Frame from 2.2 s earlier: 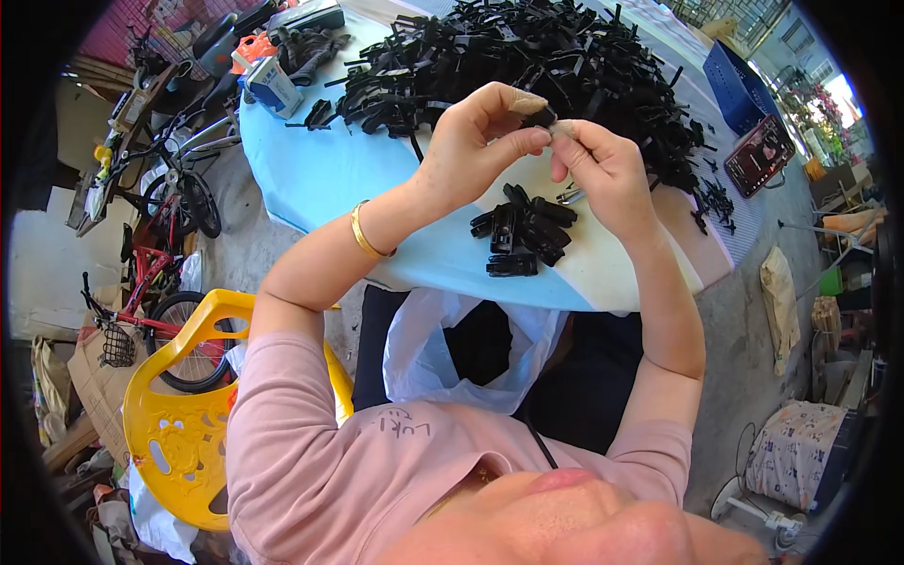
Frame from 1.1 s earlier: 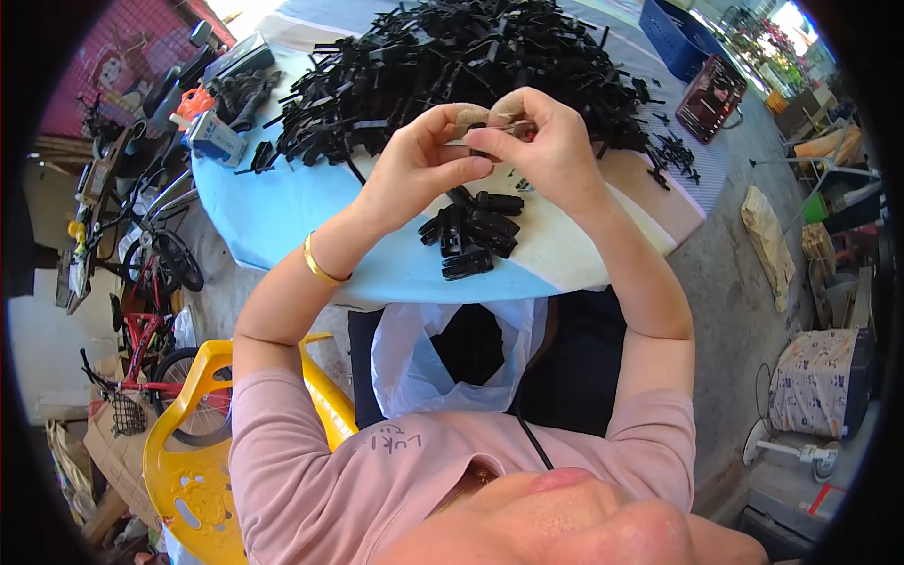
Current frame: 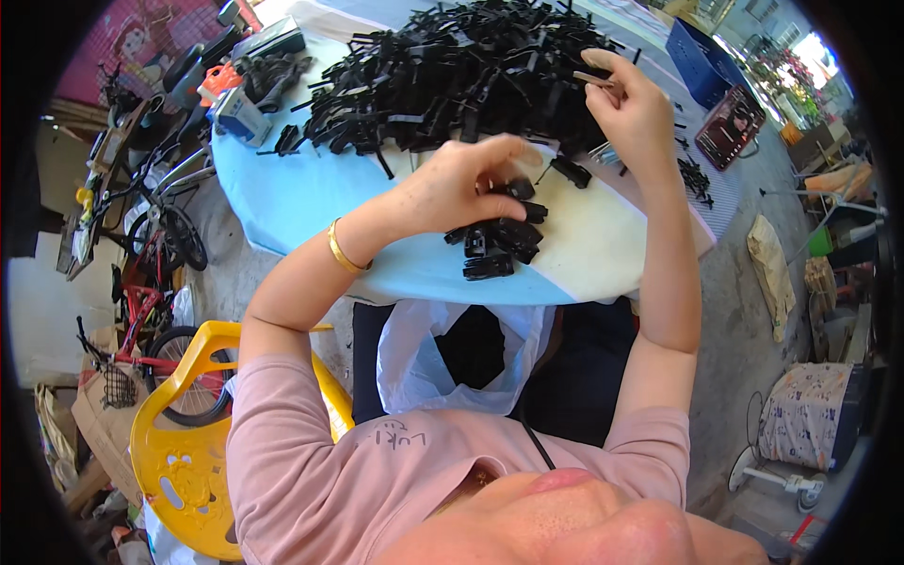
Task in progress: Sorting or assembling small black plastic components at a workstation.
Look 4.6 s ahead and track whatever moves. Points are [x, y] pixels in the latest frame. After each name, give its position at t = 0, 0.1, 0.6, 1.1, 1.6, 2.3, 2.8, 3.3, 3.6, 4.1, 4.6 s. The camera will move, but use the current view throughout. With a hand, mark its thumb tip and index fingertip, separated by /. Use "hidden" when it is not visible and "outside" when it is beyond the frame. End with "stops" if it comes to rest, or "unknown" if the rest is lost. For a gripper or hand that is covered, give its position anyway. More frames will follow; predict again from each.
small metal tool with blue handle: [600, 120] [588, 86] [500, 134] [543, 185] [538, 193] [560, 176] [550, 179] [542, 186] [541, 188] [544, 192] [546, 141]
black plastic clip: [569, 171] [569, 171] [498, 98] [488, 132] [482, 140] [526, 143] [500, 147] [495, 126] [495, 129] [484, 143] hidden
left hand: [520, 200]/[527, 154] [524, 218]/[538, 182] [498, 159]/[494, 78] [496, 144]/[492, 105] [498, 148]/[495, 119] [492, 202]/[507, 90] [496, 153]/[497, 144] [502, 150]/[500, 114] [504, 150]/[502, 122] [504, 160]/[498, 131] [520, 231]/[538, 178]
right hand: [584, 89]/[579, 62] [583, 83]/[575, 56] [509, 133]/[501, 119] [521, 126]/[502, 116] [509, 138]/[494, 138] [529, 132]/[525, 113] [522, 135]/[508, 114] [517, 138]/[514, 141] [516, 136]/[510, 141] [518, 149]/[512, 152] [553, 143]/[546, 129]

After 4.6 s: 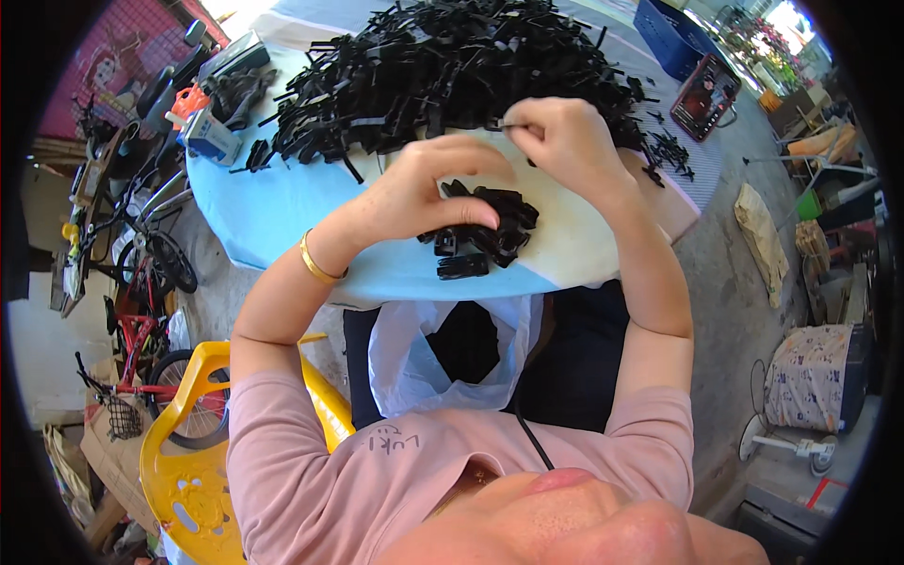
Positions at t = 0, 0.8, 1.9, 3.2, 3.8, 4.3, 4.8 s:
small metal tool with blue handle: [516, 129] [483, 145] [521, 178] [468, 152] [523, 184] [518, 185] [569, 150]
black plastic clip: hidden [462, 118] [461, 119] [452, 126] [459, 131] [453, 131] [481, 163]
left hand: [495, 222]/[508, 167] [458, 136]/[465, 98] [462, 139]/[458, 109] [436, 115]/[460, 85] [468, 142]/[466, 104] [465, 140]/[460, 103] [491, 186]/[493, 135]
right hand: [523, 130]/[515, 116] [469, 158]/[477, 144] [486, 125]/[477, 131] [468, 159]/[483, 140] [488, 119]/[473, 124] [479, 133]/[468, 137] [540, 86]/[535, 72]

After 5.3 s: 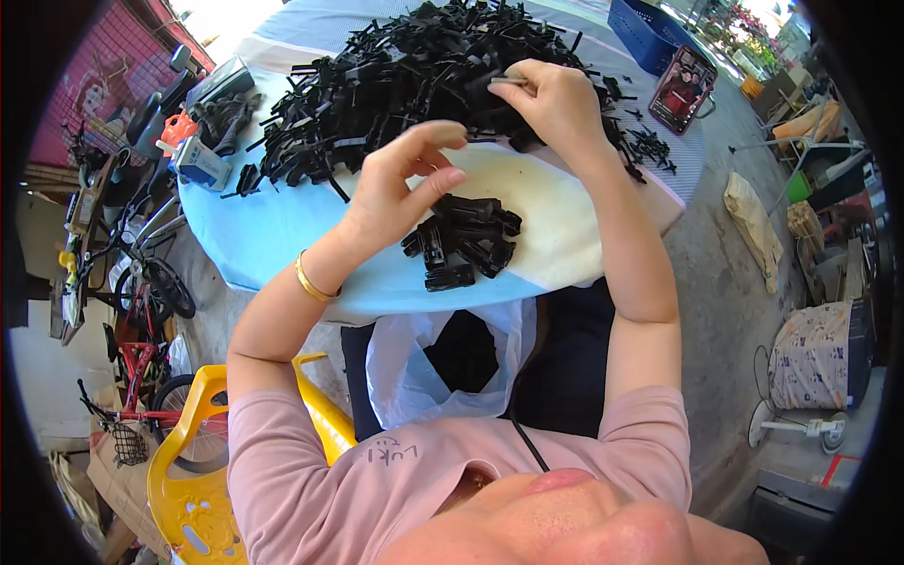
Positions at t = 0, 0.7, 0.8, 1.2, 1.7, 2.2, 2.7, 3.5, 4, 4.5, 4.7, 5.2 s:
small metal tool with blue handle: [511, 82] [437, 161] [434, 161] [489, 188] [490, 193] [493, 189] [511, 174] [499, 193] [501, 190] [519, 176] [474, 145] [480, 187]
black plastic clip: hidden [407, 126] [402, 125] [424, 136] [429, 142] [427, 141] [454, 159] [441, 133] [430, 152] hidden hidden hidden
black plastic clip: hidden hidden hidden hidden hidden hidden hidden hidden hidden [476, 130] [435, 136] [421, 136]
left hand: [462, 180]/[460, 134] [427, 137]/[422, 92] [418, 131]/[418, 92] [439, 154]/[428, 109] [446, 155]/[446, 117] [446, 154]/[430, 102] [437, 215]/[446, 109] [441, 154]/[439, 126] [448, 162]/[440, 139] [468, 211]/[455, 143] [466, 185]/[440, 102] [443, 158]/[434, 112]
right hand: [497, 89]/[513, 82] [440, 161]/[452, 149] [440, 159]/[448, 145] [462, 132]/[442, 129] [457, 148]/[447, 155] [451, 148]/[446, 139] [468, 149]/[459, 131] [464, 144]/[459, 142] [460, 151]/[459, 151] [476, 145]/[475, 127] [444, 157]/[441, 138] [451, 142]/[438, 139]

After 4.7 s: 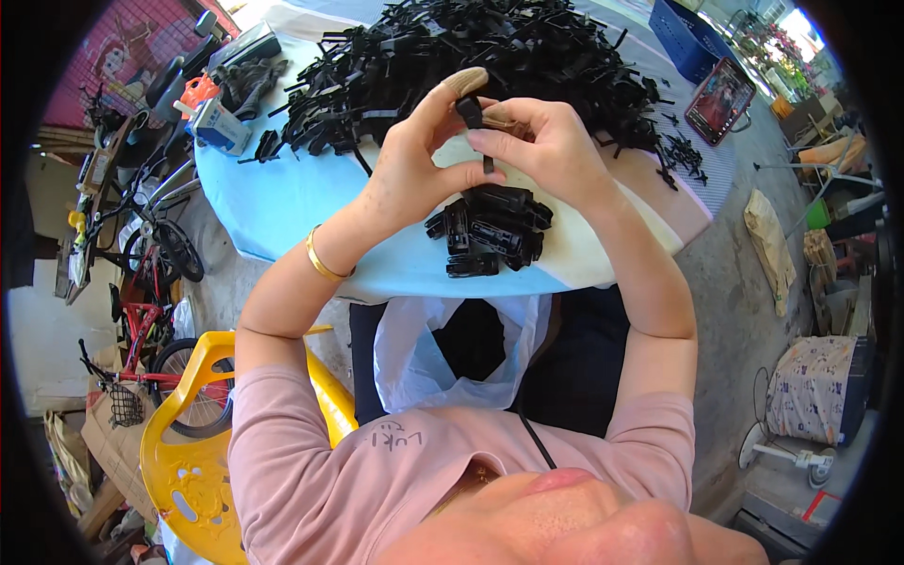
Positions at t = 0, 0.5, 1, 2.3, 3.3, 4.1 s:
small metal tool with blue handle: [511, 130] [515, 173] [512, 179] [531, 181] [557, 95] [519, 172]
black plastic clip: [472, 116] [457, 114] [456, 123] [476, 110] [494, 212] hidden
left hand: [501, 170]/[481, 81] [478, 140]/[474, 91] [476, 141]/[475, 107] [473, 128]/[470, 109] [510, 246]/[525, 210] [495, 158]/[486, 81]
right hand: [480, 139]/[477, 119] [489, 124]/[475, 119] [486, 129]/[474, 130] [505, 118]/[497, 119] [558, 104]/[554, 82] [494, 137]/[499, 132]

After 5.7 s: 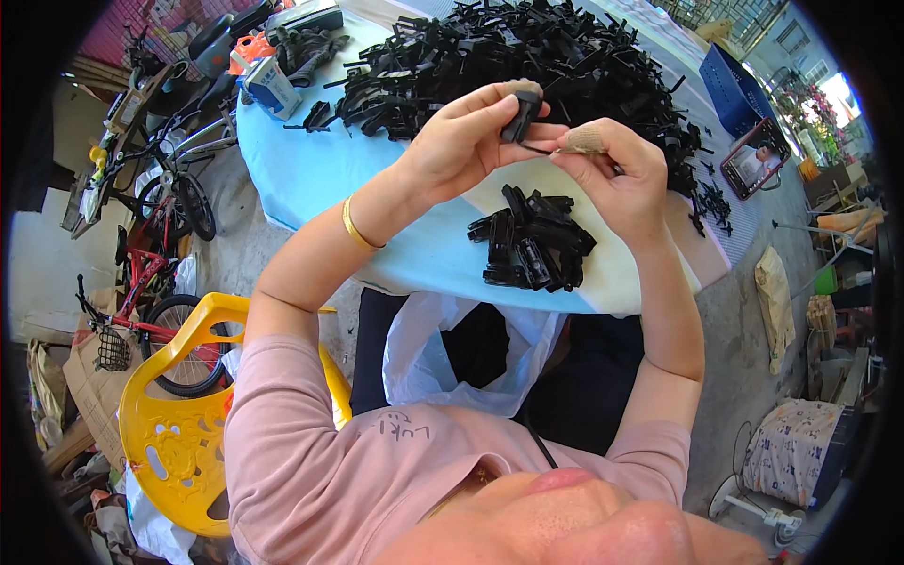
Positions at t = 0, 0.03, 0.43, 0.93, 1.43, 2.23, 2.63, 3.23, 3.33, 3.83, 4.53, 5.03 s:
small metal tool with blue handle: [586, 153] [586, 153] [585, 200] [580, 202] [579, 206] [603, 152] [612, 131] [591, 197] [591, 198] [581, 197] [600, 198] [616, 199]
black plastic clip: [520, 117] [523, 120] [543, 142] [537, 127] [530, 137] [560, 202] hidden hidden hidden hidden hidden hidden
black plastic clip: hidden hidden hidden hidden hidden hidden hidden [568, 149] [562, 156] [532, 136] [522, 128] [583, 160]
left hand: [513, 97]/[539, 88] [517, 103]/[545, 94] [547, 166]/[561, 121] [537, 145]/[554, 105] [540, 156]/[544, 123] [557, 221]/[569, 196] [553, 182]/[564, 140] [544, 191]/[572, 104] [551, 195]/[572, 106] [541, 149]/[539, 106] [542, 156]/[537, 118] [532, 195]/[560, 107]
right hand: [558, 157]/[569, 142] [558, 157]/[569, 142] [557, 143]/[559, 132] [563, 139]/[544, 138] [553, 148]/[538, 150] [624, 170]/[614, 161] [605, 140]/[600, 127] [586, 120]/[566, 123] [578, 124]/[559, 127] [561, 139]/[542, 139] [552, 139]/[541, 142] [591, 151]/[581, 124]

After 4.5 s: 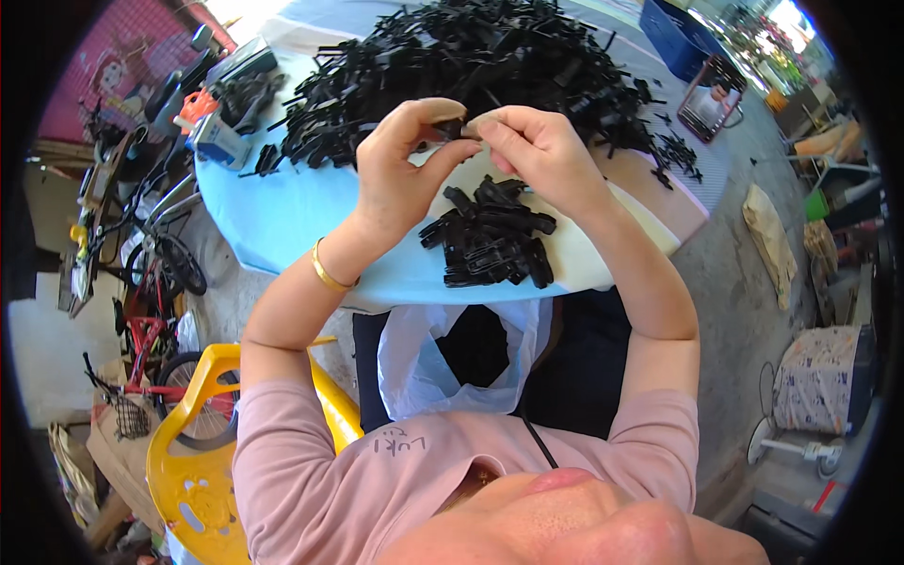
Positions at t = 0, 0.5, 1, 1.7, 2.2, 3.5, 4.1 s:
small metal tool with blue handle: [539, 179] [553, 176] [535, 177] [523, 193] [595, 146] [537, 187] hidden
black plastic clip: [448, 129] [509, 145] [471, 131] [458, 137] [490, 185] hidden hidden
left hand: [474, 151]/[459, 115] [460, 194]/[476, 99] [471, 143]/[468, 129] [473, 153]/[462, 130] [494, 200]/[500, 149] [469, 142]/[461, 94] [467, 152]/[461, 130]
right hand: [480, 132]/[472, 137] [514, 134]/[500, 110] [509, 117]/[496, 106] [483, 139]/[480, 147] [589, 161]/[593, 150] [507, 135]/[496, 134] [484, 142]/[476, 148]

